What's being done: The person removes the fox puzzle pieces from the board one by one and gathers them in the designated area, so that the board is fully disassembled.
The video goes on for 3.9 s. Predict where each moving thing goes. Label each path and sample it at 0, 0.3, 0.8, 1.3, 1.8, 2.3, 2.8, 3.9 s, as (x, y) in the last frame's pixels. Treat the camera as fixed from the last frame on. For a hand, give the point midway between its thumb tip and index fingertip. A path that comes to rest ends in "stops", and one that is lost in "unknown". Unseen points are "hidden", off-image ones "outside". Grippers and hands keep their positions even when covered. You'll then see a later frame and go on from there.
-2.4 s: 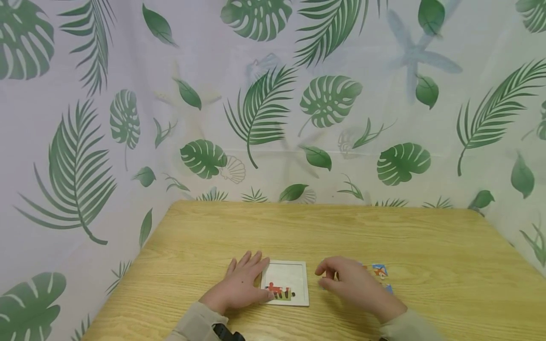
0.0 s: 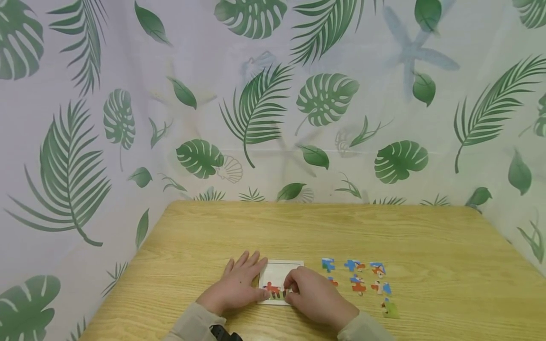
green puzzle piece with dark fox legs: (281, 294) (281, 294) (280, 293) (289, 288) (307, 286) (330, 286) (348, 296) (360, 305)
right hand: (292, 283) (291, 283) (292, 281) (300, 273) (318, 272) (338, 275) (355, 281) (364, 290)

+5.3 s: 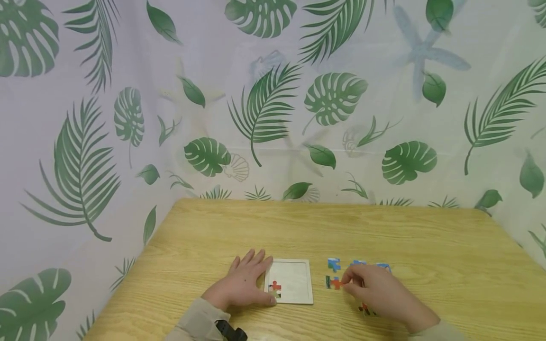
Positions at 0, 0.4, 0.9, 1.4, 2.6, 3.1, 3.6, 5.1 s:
red and green corner puzzle piece: (275, 289) (275, 289) (275, 289) (274, 289) (275, 290) (275, 290) (274, 289) (316, 294)
right hand: (344, 276) (316, 278) (287, 276) (284, 282) (284, 280) (283, 280) (282, 276) (320, 273)

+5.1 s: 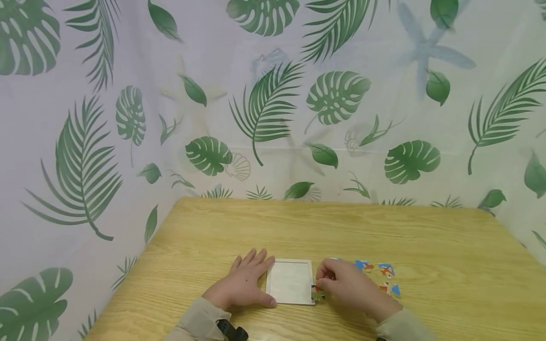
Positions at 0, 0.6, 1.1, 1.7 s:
red and green corner puzzle piece: (318, 294) (344, 300) (340, 305) hidden
right hand: (322, 272) (344, 279) (342, 285) unknown

